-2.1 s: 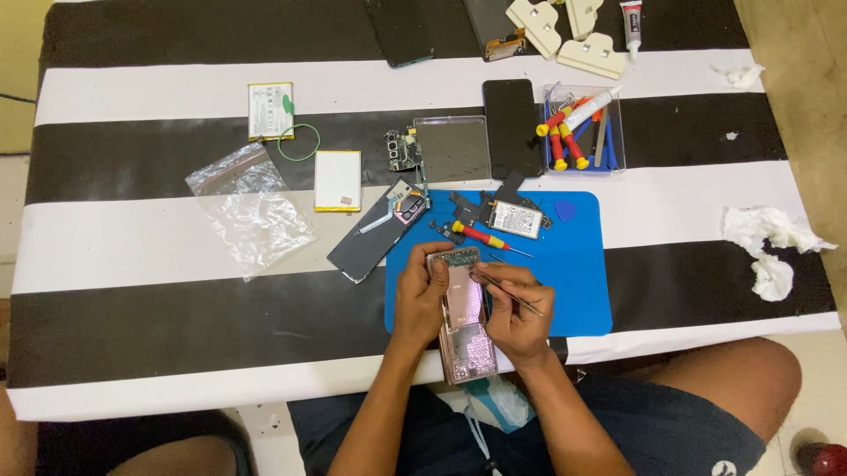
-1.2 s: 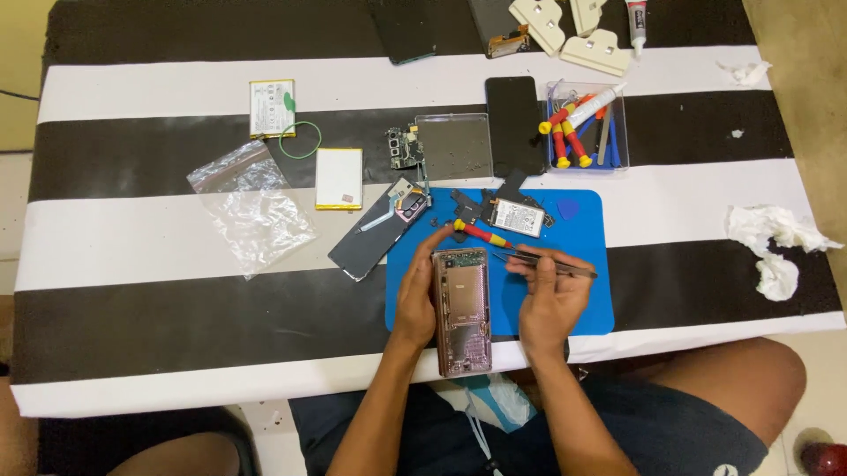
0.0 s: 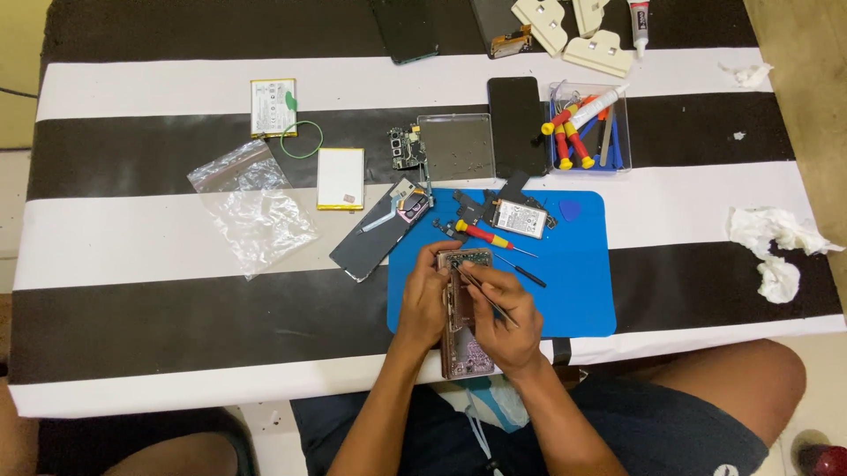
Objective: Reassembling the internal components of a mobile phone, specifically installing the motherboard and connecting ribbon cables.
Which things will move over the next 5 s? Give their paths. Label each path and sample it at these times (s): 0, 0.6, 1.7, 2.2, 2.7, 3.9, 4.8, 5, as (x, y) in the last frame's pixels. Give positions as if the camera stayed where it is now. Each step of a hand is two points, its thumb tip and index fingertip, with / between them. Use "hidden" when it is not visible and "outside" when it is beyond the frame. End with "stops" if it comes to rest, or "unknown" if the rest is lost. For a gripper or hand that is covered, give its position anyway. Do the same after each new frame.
pink phone chassis: (464, 315) (468, 298) (467, 286) (466, 310) stops
metal tweezers: (487, 295) (458, 311) (456, 292) (507, 264) (508, 251) (527, 251) (534, 268) (525, 252)
left hand: (447, 275)/(463, 240) (440, 267)/(452, 240) (427, 254)/(437, 237) (438, 256)/(452, 236) (440, 257)/(455, 235) (449, 262)/(464, 237) (466, 266)/(460, 226) (466, 265)/(459, 225)
right hand: (473, 282)/(482, 286) (451, 294)/(450, 307) (446, 279)/(454, 302) (489, 259)/(503, 262) (492, 253)/(504, 252) (508, 264)/(522, 252) (529, 265)/(552, 241) (529, 291)/(536, 272)

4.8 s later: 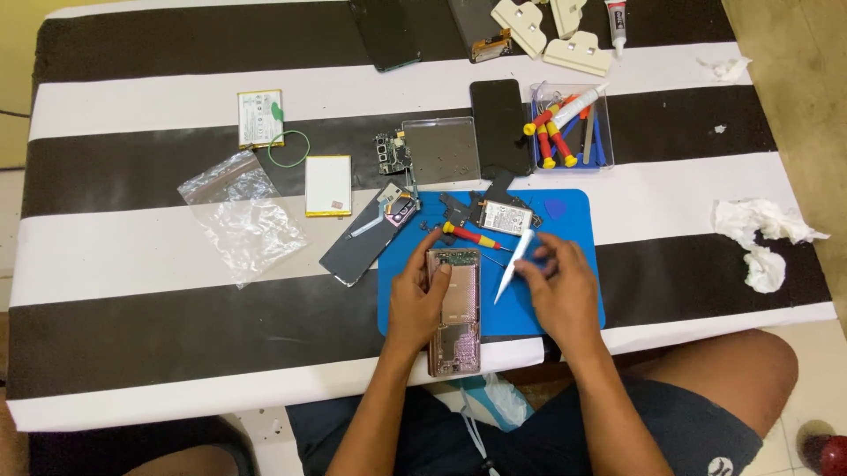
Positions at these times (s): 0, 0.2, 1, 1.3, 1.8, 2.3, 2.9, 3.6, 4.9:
metal tweezers: (513, 264) (499, 249) stops
small black screwdriver: (525, 271) (514, 272) (513, 270) (484, 268) (483, 264) (483, 263) (492, 253) (497, 280) (497, 278)
right hand: (518, 263)/(539, 239) (519, 289)/(525, 270) (507, 270)/(507, 265) (481, 264)/(479, 260) (473, 255)/(471, 256) (472, 254)/(466, 257) (481, 248)/(474, 252) (489, 270)/(485, 267) (491, 273)/(489, 273)

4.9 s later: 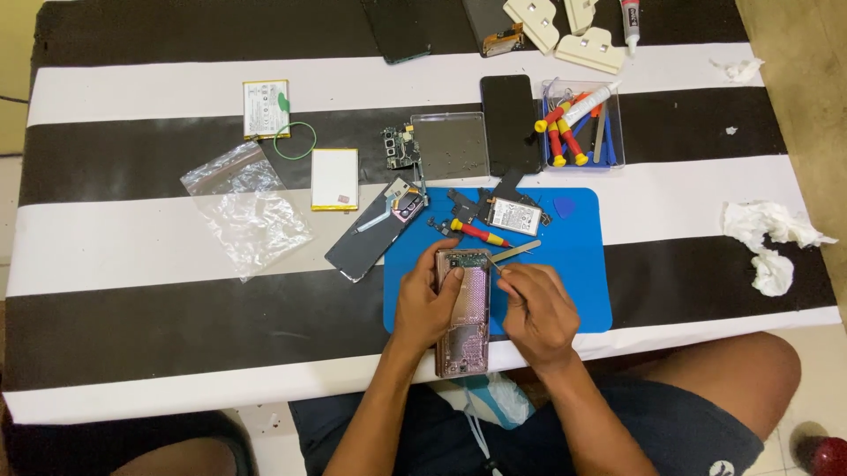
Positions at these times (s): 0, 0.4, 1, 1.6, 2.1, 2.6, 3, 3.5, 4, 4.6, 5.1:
small black screwdriver: (510, 279) (520, 260) (524, 277) (519, 266) (520, 245) (538, 272) (521, 284) (507, 290) (500, 289) (499, 286) (505, 278)
right hand: (501, 273)/(499, 273) (515, 249)/(511, 258) (526, 271)/(521, 272) (508, 256)/(511, 260) (512, 236)/(509, 252) (541, 266)/(537, 268) (519, 276)/(519, 281) (506, 284)/(513, 301) (502, 288)/(505, 301) (504, 281)/(505, 294) (512, 275)/(511, 284)

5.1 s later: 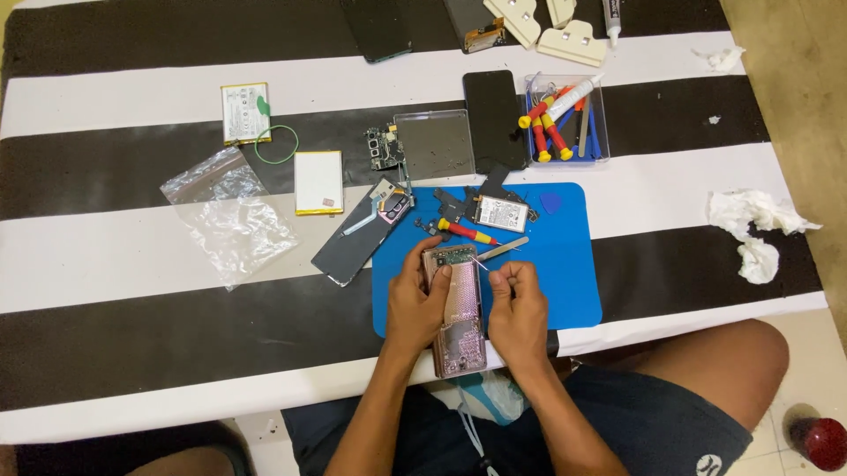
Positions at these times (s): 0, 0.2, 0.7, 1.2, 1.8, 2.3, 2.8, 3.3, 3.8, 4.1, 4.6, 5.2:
small black screwdriver: (494, 275) (499, 272) (498, 272) (496, 272) (510, 264) (507, 250) (511, 249) (510, 269) (499, 271) stops
right hand: (501, 272)/(500, 281) (499, 268)/(498, 277) (499, 269)/(495, 279) (496, 266)/(492, 277) (507, 260)/(504, 261) (496, 245)/(495, 247) (510, 243)/(503, 247) (506, 267)/(502, 268) (499, 265)/(491, 271) stops

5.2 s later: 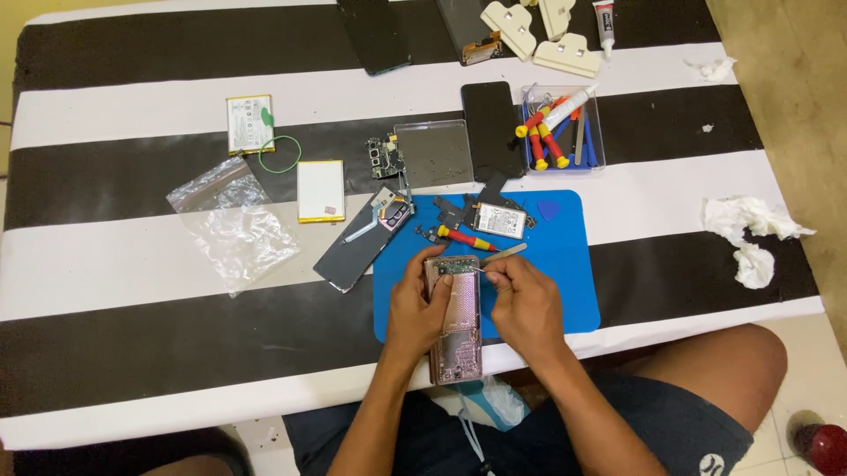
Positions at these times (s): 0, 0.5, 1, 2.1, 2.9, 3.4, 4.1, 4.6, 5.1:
small black screwdriver: (496, 272) (493, 277) (493, 270) (496, 270) (496, 272) (512, 272) (513, 271) (508, 268) (543, 254)
right hand: (492, 269)/(487, 276) (493, 271)/(484, 277) (495, 263)/(488, 272) (496, 263)/(491, 274) (493, 261)/(490, 274) (516, 266)/(508, 271) (508, 266)/(500, 274) (510, 257)/(502, 269) (535, 259)/(533, 248)

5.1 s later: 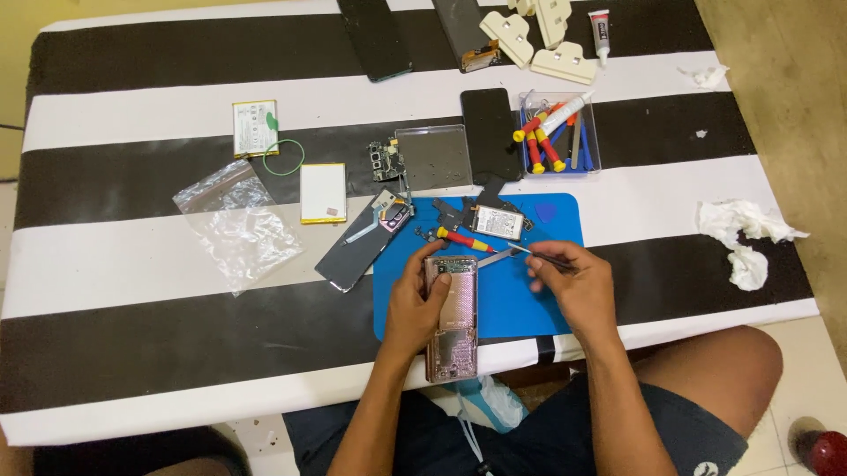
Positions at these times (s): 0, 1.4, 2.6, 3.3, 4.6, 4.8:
metal tweezers: (498, 257) (503, 235) (492, 226) (484, 224) (482, 236) (478, 236)
small black screwdriver: (540, 255) (486, 265) stops
right hand: (533, 261)/(530, 250) (507, 238)/(518, 237) (501, 238)/(510, 233) (483, 230)/(483, 230) (483, 238)/(487, 242) (483, 237)/(487, 241)

